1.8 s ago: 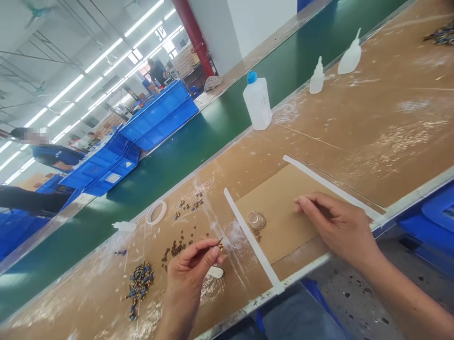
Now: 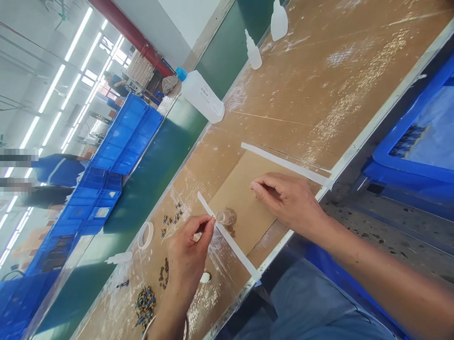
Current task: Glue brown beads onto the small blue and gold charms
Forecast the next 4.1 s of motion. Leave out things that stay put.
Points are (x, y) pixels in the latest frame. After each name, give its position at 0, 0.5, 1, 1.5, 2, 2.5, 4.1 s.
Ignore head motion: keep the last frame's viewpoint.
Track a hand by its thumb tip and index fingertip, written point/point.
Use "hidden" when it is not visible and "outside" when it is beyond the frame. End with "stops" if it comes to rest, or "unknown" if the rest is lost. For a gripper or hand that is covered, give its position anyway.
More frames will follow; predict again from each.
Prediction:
blue and gold charm: (214, 218) (199, 232) (180, 316) (183, 314) (187, 304) (188, 299) (176, 332)
small brown bead: hidden hidden hidden (189, 305) (189, 304) (189, 301) (177, 329)
left hand: (212, 221)/(214, 224) (197, 237)/(196, 237) (177, 319)/(179, 318) (180, 319)/(182, 317) (184, 312)/(187, 310) (187, 304)/(190, 304) outside/(173, 339)

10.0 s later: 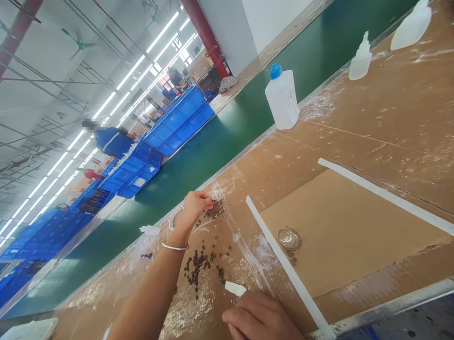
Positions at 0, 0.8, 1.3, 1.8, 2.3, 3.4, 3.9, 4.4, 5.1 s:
blue and gold charm: (212, 203) (214, 202) (208, 220) (207, 319) outside outside outside outside outside
left hand: (212, 201)/(211, 201) (211, 203)/(213, 204) (205, 215)/(207, 216) (207, 323)/(203, 313) outside outside unknown
right hand: (244, 311)/(234, 330) (244, 311)/(236, 331) (240, 303)/(228, 308) (218, 324)/(207, 325) outside outside outside outside outside

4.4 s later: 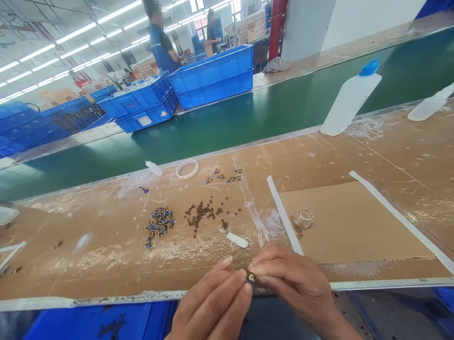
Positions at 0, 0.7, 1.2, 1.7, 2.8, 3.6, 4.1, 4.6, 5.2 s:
blue and gold charm: (250, 278) (238, 259) (242, 265) (246, 264) hidden hidden hidden hidden hidden
blue and gold charm: hidden hidden hidden hidden (156, 200) (151, 252) (214, 238) (303, 208) (303, 204)
left hand: (233, 295)/(255, 288) (237, 262)/(232, 257) (240, 270)/(236, 267) (243, 271)/(244, 272) (158, 198)/(160, 201) (150, 253)/(155, 250) (215, 237)/(211, 234) (305, 209)/(300, 207) (303, 204)/(300, 206)
right hand: (258, 274)/(249, 276) (252, 259)/(243, 260) (254, 265)/(246, 266) (260, 269)/(249, 269) (261, 266)/(250, 251) unknown

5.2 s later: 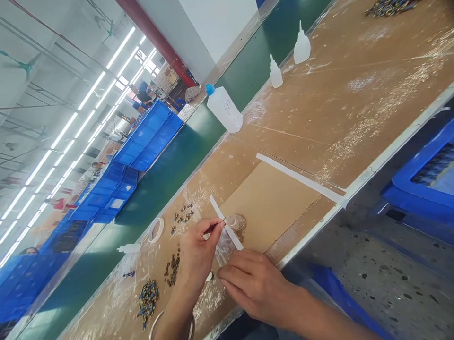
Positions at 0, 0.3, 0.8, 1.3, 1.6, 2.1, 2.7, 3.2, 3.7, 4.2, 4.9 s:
blue and gold charm: (224, 221) (225, 221) (170, 284) (158, 327) (154, 333) (160, 330) (182, 309) (186, 305) (187, 303) (184, 304) (175, 314)
small brown bead: hidden hidden hidden hidden (177, 300) (185, 304) (190, 308) (190, 308) (190, 308) (187, 305) (181, 314)
left hand: (221, 223)/(224, 223) (222, 224)/(225, 223) (169, 287)/(169, 286) (155, 331)/(157, 329) (152, 338)/(154, 335) (158, 337)/(161, 331) (178, 317)/(183, 313) (182, 311)/(186, 308) (183, 309)/(187, 308) (183, 307)/(187, 308) (177, 318)/(179, 314)
right hand: (225, 276)/(221, 283) (225, 276)/(221, 283) (219, 279)/(209, 282) (185, 302)/(177, 308) (176, 293)/(172, 301) (182, 300)/(182, 309) (193, 317)/(181, 321) (195, 314)/(184, 321) (195, 316)/(185, 319) (190, 313)/(180, 317) (176, 313)/(171, 319)

